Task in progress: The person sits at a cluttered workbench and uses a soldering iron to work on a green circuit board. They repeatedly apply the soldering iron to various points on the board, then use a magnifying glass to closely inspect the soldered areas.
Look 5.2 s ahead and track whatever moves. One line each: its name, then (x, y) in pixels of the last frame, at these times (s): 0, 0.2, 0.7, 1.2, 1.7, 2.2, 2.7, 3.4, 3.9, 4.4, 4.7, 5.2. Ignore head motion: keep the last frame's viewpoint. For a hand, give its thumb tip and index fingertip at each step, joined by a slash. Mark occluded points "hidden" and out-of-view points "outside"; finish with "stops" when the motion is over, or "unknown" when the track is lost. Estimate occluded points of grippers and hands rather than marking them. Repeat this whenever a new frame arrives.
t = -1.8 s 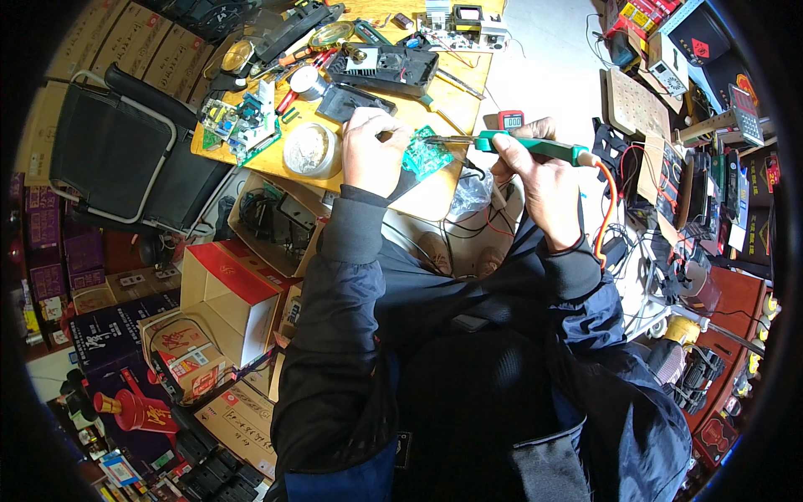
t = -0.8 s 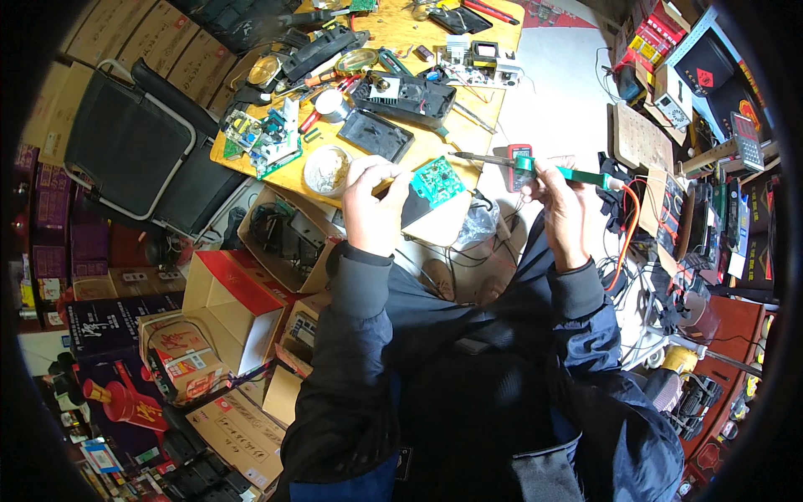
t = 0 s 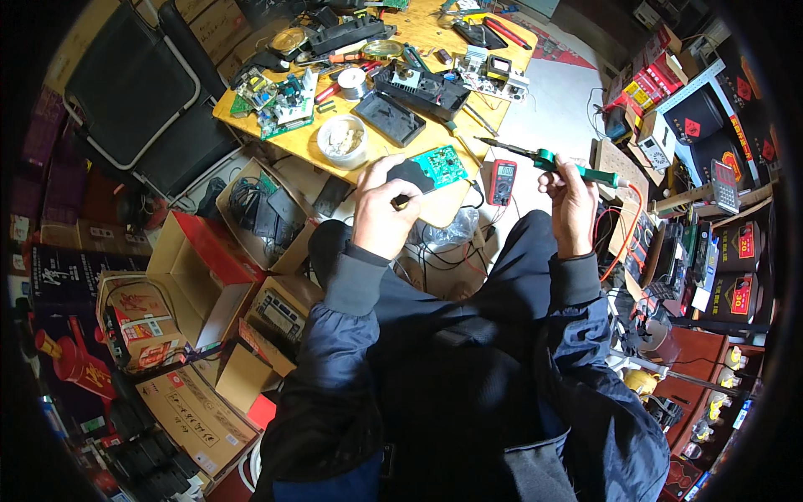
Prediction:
green-handled soldering iron: (552, 162) (548, 167) (540, 174) (543, 180) (536, 178) (530, 176) (526, 175) (524, 173) (525, 172) (534, 170) stops
left hand: (416, 199)/(415, 193) (421, 202)/(419, 196) (429, 213)/(427, 208) (429, 214)/(427, 212) (427, 211)/(425, 205) (427, 211)/(426, 205) (428, 211)/(426, 205) (426, 210)/(425, 205) (427, 210)/(426, 203) (428, 209)/(425, 203) (422, 206)/(420, 200) (427, 155)/(424, 150)
right hand: (563, 158)/(560, 168) (557, 161)/(554, 169) (549, 171)/(542, 176) (551, 178)/(543, 182) (544, 175)/(536, 176) (536, 173)/(531, 176) (533, 171)/(529, 176) (533, 172)/(527, 174) (534, 170)/(525, 177) (542, 167)/(534, 181) (546, 169)/(540, 174) (543, 172)/(539, 176)

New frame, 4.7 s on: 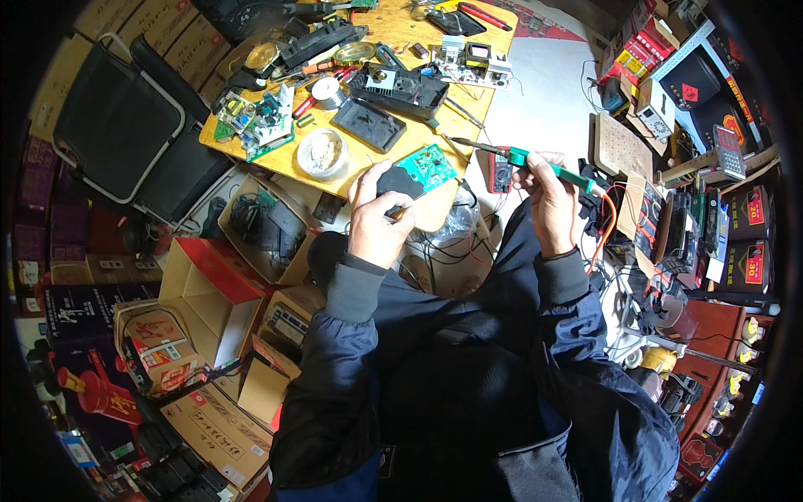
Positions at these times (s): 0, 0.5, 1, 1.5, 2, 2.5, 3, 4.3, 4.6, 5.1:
green-handled soldering iron: (528, 161) (527, 164) (517, 166) (511, 167) (508, 166) (507, 166) (517, 162) (526, 164) (527, 163) (536, 163)
left hand: (412, 211)/(408, 205) (411, 158)/(408, 153) (415, 147)/(414, 144) (418, 147)/(415, 145) (417, 147)/(416, 145) (413, 147)/(414, 145) (408, 143)/(407, 139) (421, 142)/(419, 140) (424, 144)/(422, 141) (414, 149)/(412, 146)
right hand: (536, 158)/(530, 164) (534, 161)/(530, 166) (519, 162)/(518, 166) (509, 163)/(515, 166) (509, 161)/(512, 167) (507, 163)/(511, 167) (519, 160)/(521, 163) (533, 160)/(529, 166) (535, 160)/(531, 165) (545, 162)/(540, 166)

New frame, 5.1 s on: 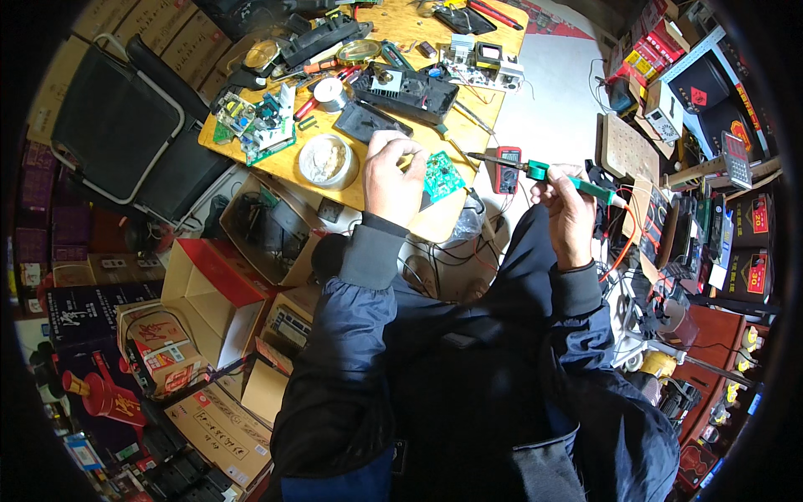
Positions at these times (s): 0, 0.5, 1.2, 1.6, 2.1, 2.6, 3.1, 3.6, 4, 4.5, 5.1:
left hand: (421, 155)/(419, 152) (431, 167)/(428, 162) (439, 158)/(439, 155) (440, 161)/(439, 156) unknown
right hand: (557, 172)/(552, 176) (555, 177)/(548, 180) (543, 175)/(539, 178) (541, 175)/(534, 179) (540, 176)/(535, 180) (540, 176)/(535, 179) (540, 176)/(535, 181) (549, 173)/(544, 177) (551, 175)/(544, 182) stops

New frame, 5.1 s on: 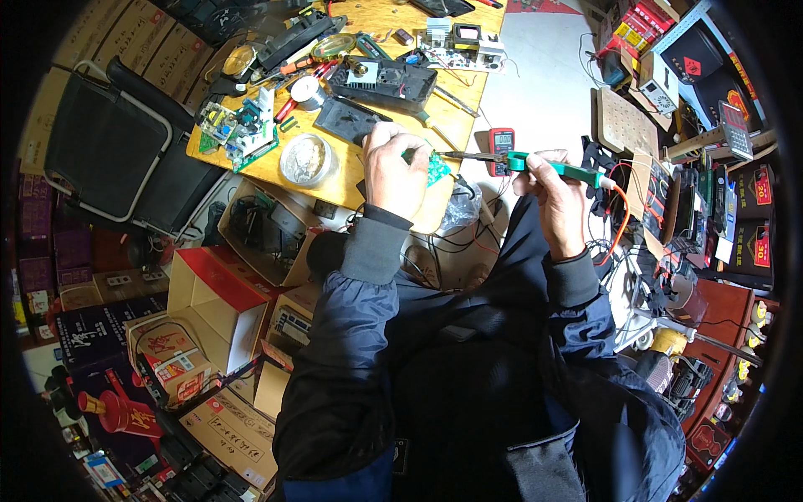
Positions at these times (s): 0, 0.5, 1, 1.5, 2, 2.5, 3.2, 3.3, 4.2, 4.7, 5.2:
green-handled soldering iron: (528, 163) (526, 164) (534, 162) (536, 165) (540, 169) (538, 171) (541, 173) (539, 174) (528, 174) (528, 179) (542, 180)
green circuit board with black end: (435, 169) (435, 170) (435, 170) (431, 169) (426, 166) (430, 164) (425, 168) (424, 167) (414, 168) stops
left hand: (422, 152)/(419, 147) (423, 153)/(419, 147) (424, 152)/(421, 147) (416, 149)/(414, 146) (421, 161)/(417, 156) (434, 160)/(431, 155) (410, 162)/(407, 156) (410, 167)/(407, 160) (400, 177)/(395, 171) (409, 182)/(406, 177) (406, 179)/(403, 176)
right hand: (536, 159)/(530, 165) (533, 161)/(529, 164) (542, 157)/(535, 163) (545, 158)/(541, 166) (551, 165)/(546, 168) (547, 167)/(537, 170) (552, 170)/(538, 173) (549, 171)/(535, 175) (537, 171)/(527, 175) (537, 175)/(528, 180) (551, 176)/(542, 180)

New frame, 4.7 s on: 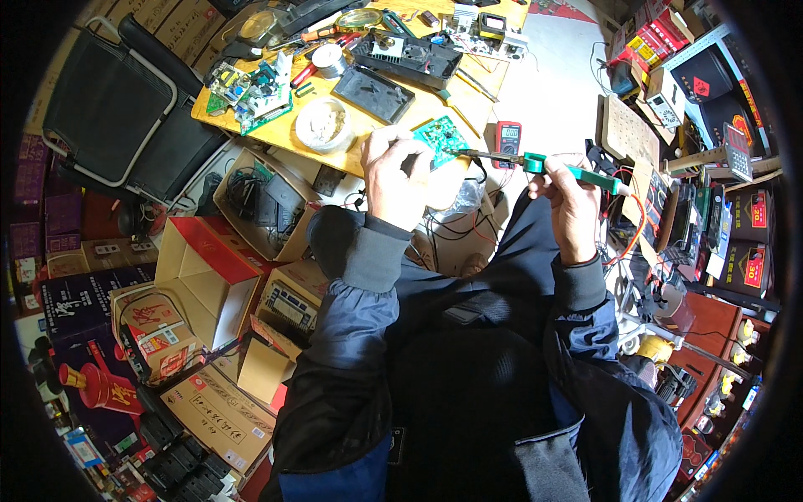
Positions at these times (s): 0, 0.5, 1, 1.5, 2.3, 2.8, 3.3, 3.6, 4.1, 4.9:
green-handled soldering iron: (545, 166) (556, 169) (557, 172) stops
green circuit board with black end: (435, 143) (435, 144) (436, 144) (437, 146) (434, 152) (434, 152) (429, 156) (429, 156) (427, 159) (435, 158)
left hand: (426, 158)/(423, 153) (423, 155)/(420, 151) (427, 160)/(423, 155) (423, 162)/(419, 156) (423, 174)/(418, 167) (422, 175)/(417, 168) (407, 198)/(404, 191) (410, 199)/(409, 195) (414, 198)/(409, 191) (425, 201)/(421, 195)
right hand: (554, 162)/(544, 167) (566, 166)/(556, 169) (568, 171)/(556, 173) (572, 173)/(564, 177) (569, 176)/(564, 180) (568, 176)/(562, 178) (582, 174)/(572, 178) stops

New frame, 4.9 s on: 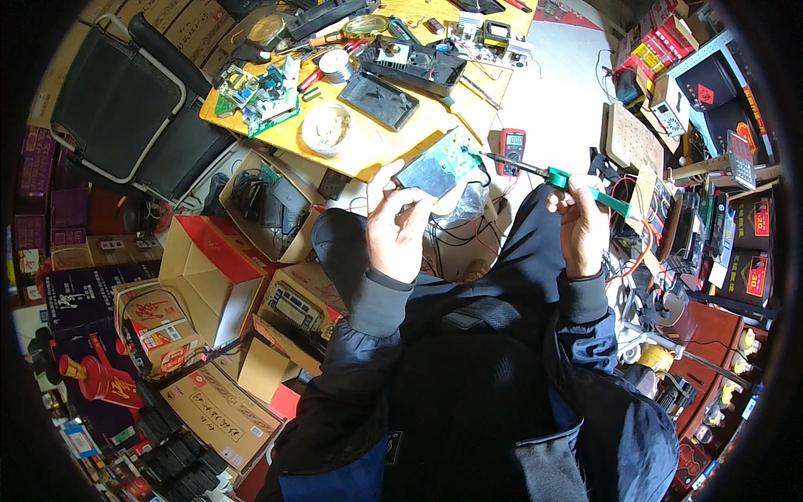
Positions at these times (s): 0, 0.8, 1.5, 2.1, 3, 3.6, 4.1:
left hand: (427, 206)/(424, 200) (446, 204)/(442, 198) (433, 198)/(430, 194) (423, 196)/(415, 188) (408, 183)/(409, 181) (422, 197)/(420, 192) (425, 200)/(423, 196)

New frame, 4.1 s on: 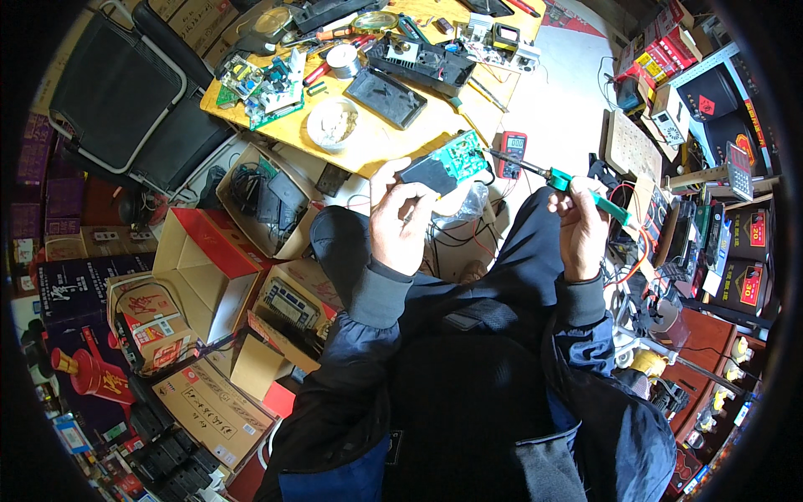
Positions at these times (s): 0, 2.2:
left hand: (430, 200)/(428, 196) (356, 177)/(356, 169)

